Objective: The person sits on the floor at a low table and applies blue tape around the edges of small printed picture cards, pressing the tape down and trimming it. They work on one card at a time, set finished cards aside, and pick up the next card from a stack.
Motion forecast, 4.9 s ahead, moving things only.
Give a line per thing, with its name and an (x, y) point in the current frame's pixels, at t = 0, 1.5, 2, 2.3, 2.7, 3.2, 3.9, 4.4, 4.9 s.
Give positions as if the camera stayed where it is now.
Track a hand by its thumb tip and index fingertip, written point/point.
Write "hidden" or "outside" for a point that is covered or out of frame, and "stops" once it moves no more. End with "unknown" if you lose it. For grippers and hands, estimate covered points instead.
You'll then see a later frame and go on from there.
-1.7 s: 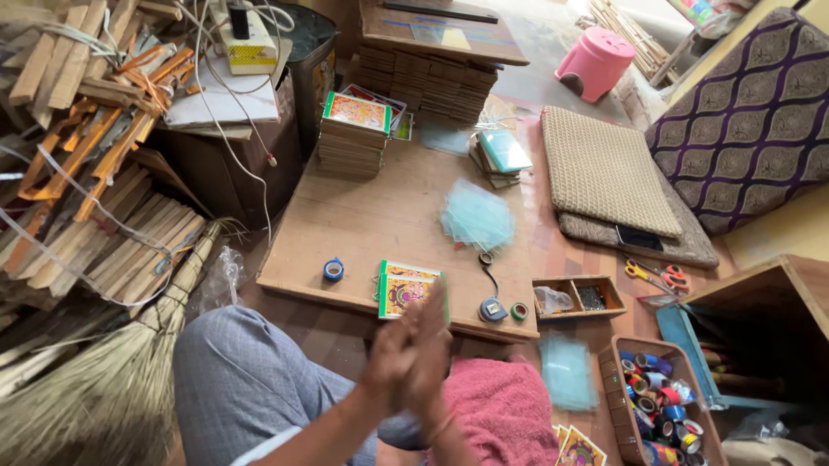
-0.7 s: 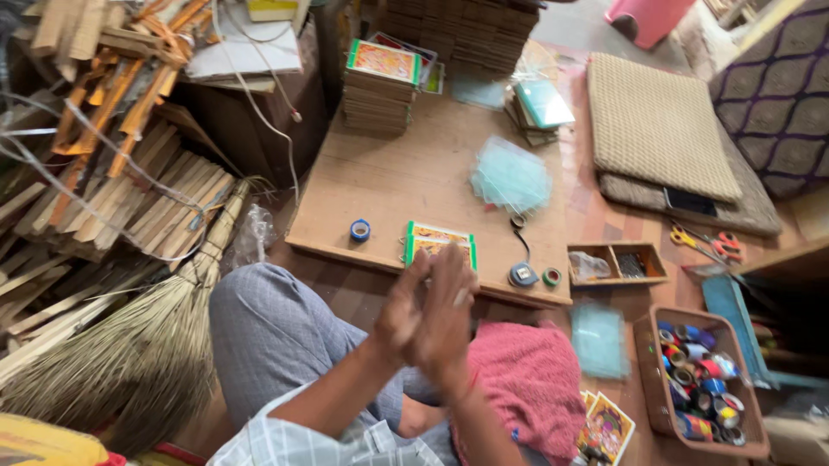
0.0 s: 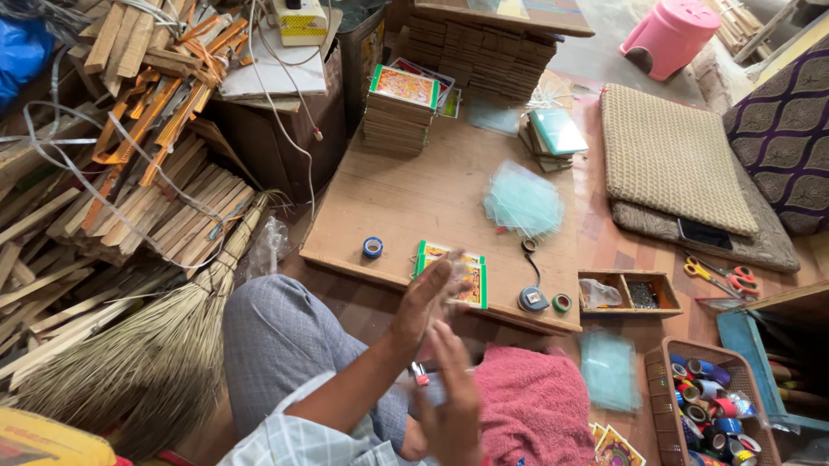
clear cover sheet: (443, 295) hidden hidden (419, 313) (440, 324) (421, 298) (452, 285) stops
left hand: (435, 263)/(458, 252) (444, 307)/(470, 304) (449, 311)/(472, 312) (399, 254)/(440, 254) (427, 282)/(471, 282) (395, 249)/(435, 251) (427, 307)/(423, 278) (424, 313)/(426, 286) (424, 308)/(425, 293)
right hand: (419, 376)/(445, 333) (440, 312)/(483, 259) (464, 293)/(500, 250) (369, 446)/(418, 362) (412, 349)/(451, 289) (398, 396)/(440, 346) (494, 305)/(502, 295) (482, 321)/(491, 304) (481, 318)/(490, 306)

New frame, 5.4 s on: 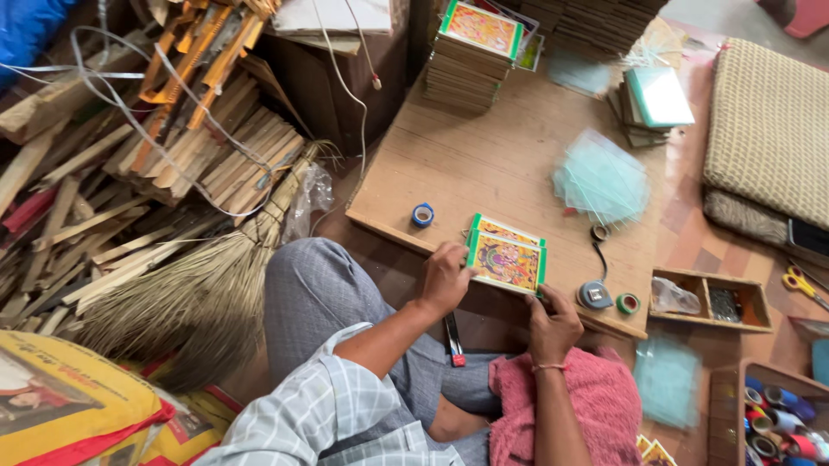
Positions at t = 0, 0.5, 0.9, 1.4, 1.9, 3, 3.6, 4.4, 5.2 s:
blue tape roll: (422, 215) (440, 217) (500, 315) (495, 316) (470, 300) hidden hidden hidden hidden
left hand: (467, 266)/(462, 250) (446, 233)/(443, 225) (478, 323)/(485, 311) (479, 324)/(483, 310) (477, 311)/(457, 303) (454, 296)/(447, 293) (455, 295)/(446, 292) (454, 292)/(446, 291) (467, 291)/(460, 289)
right hand: (530, 297)/(544, 285) (536, 313)/(543, 305) (522, 318)/(503, 302) (510, 321)/(507, 313) (513, 308)/(515, 309) (534, 319)/(536, 322) (533, 317)/(535, 321) (533, 313)/(533, 320) (525, 310)/(532, 299)

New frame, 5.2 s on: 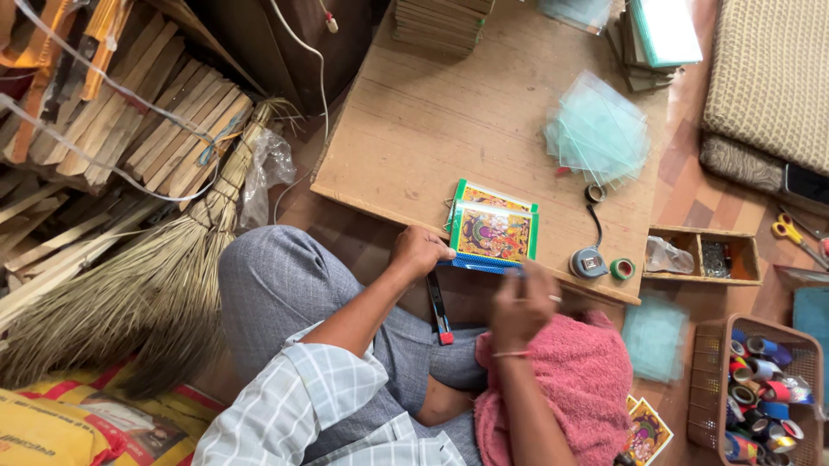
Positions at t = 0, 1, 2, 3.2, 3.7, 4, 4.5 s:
colorful picture card with green edges: (494, 236) (494, 236) (504, 245) (501, 224) (485, 218) (494, 224) (518, 237)
blue tape roll: hidden hidden (538, 283) (541, 259) (541, 252) (541, 248) (541, 242)
left hand: (451, 254)/(444, 252) (457, 254)/(450, 254) (506, 205)/(501, 198) (494, 185)/(487, 191) (487, 177)/(484, 187) (484, 201)/(490, 190) (492, 216)/(516, 202)
right hand: (512, 273)/(519, 261) (517, 266)/(527, 265) (529, 258)/(536, 250) (548, 225)/(556, 218) (510, 222)/(508, 201) (509, 222)/(504, 200) (523, 241)/(557, 227)

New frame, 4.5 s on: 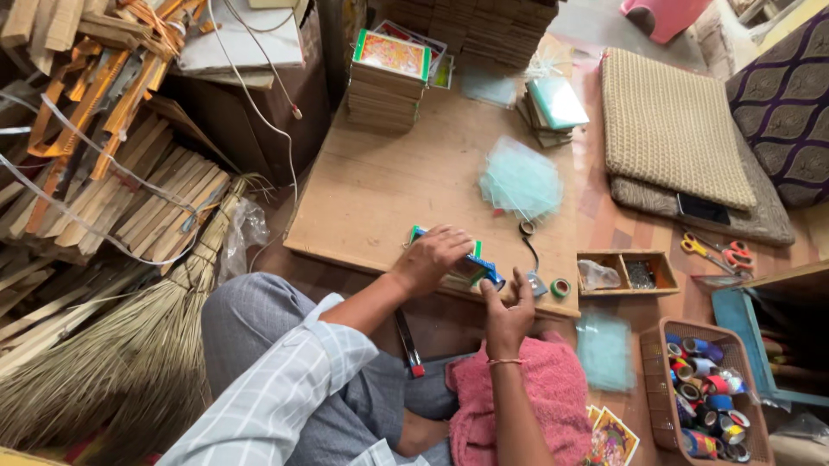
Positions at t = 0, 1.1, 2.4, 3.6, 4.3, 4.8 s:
colorful picture card with green edges: (465, 267) (439, 249) (468, 253) (458, 270) stops
blue tape roll: (496, 281) (495, 284) (499, 302) (453, 324) (459, 341) (459, 339)
left hand: (449, 262)/(468, 247) (487, 265)/(486, 262) (444, 222)/(436, 213) (449, 314)/(440, 312) (446, 344)/(453, 335) (466, 352)/(458, 348)
right hand: (480, 282)/(508, 266) (502, 259)/(516, 247) (499, 267)/(500, 264) (474, 294)/(472, 296) (472, 292)/(467, 291) (471, 292)/(466, 290)

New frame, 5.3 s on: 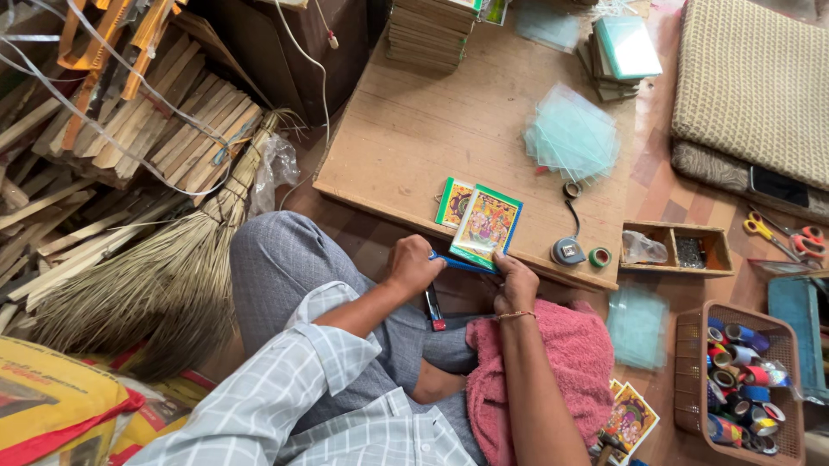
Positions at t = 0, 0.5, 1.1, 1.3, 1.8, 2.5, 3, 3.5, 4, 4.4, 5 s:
colorful picture card with green edges: (486, 227) (487, 229) (486, 232) (486, 232) (483, 232) (496, 231) (511, 217) (508, 225) (493, 223) stops
blue tape roll: (431, 258) hidden hidden hidden hidden hidden hidden (544, 244) (535, 248) (536, 244) hidden
left hand: (444, 261)/(428, 256) (450, 263)/(444, 250) (452, 259)/(446, 256) (452, 260)/(446, 256) (453, 262)/(447, 262) (471, 264)/(470, 266) (510, 202)/(507, 182) (523, 208)/(516, 202) (487, 208)/(484, 205) (486, 201)/(486, 203) (496, 198)/(494, 204)
right hand: (500, 253)/(495, 252) (493, 281)/(502, 267) (499, 277)/(502, 274) (498, 277)/(502, 274) (500, 269)/(510, 262) (484, 260)/(490, 258) (533, 230)/(536, 223) (527, 220)/(527, 219) (526, 220)/(528, 222) (524, 217)/(524, 221) (515, 227)/(519, 210)

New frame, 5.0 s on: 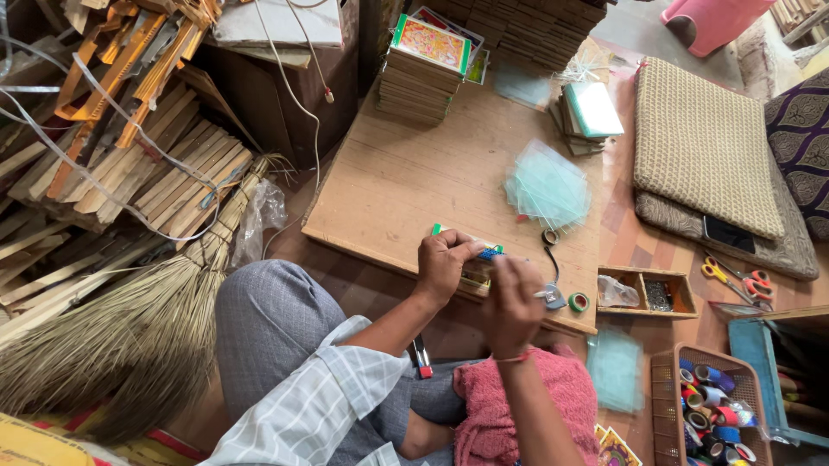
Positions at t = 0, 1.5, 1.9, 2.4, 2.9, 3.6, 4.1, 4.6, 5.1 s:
black and red utility knife: (421, 357) (510, 316) (511, 295) (510, 291) (502, 292) (495, 283) (436, 358) stops
left hand: (478, 242)/(476, 248) (481, 232)/(480, 238) (481, 236)/(481, 241) (481, 237)/(480, 244) (485, 239)/(481, 247) (482, 242)/(481, 247) (480, 235)/(477, 242) (479, 232)/(469, 230) (480, 249)/(483, 239)
right hand: (497, 271)/(501, 256) (504, 344)/(520, 322) (510, 318)/(526, 297) (510, 314)/(522, 292) (500, 318)/(512, 295) (492, 308)/(505, 286) (471, 329)/(476, 315) (509, 256)/(506, 243) (504, 254)/(500, 243)

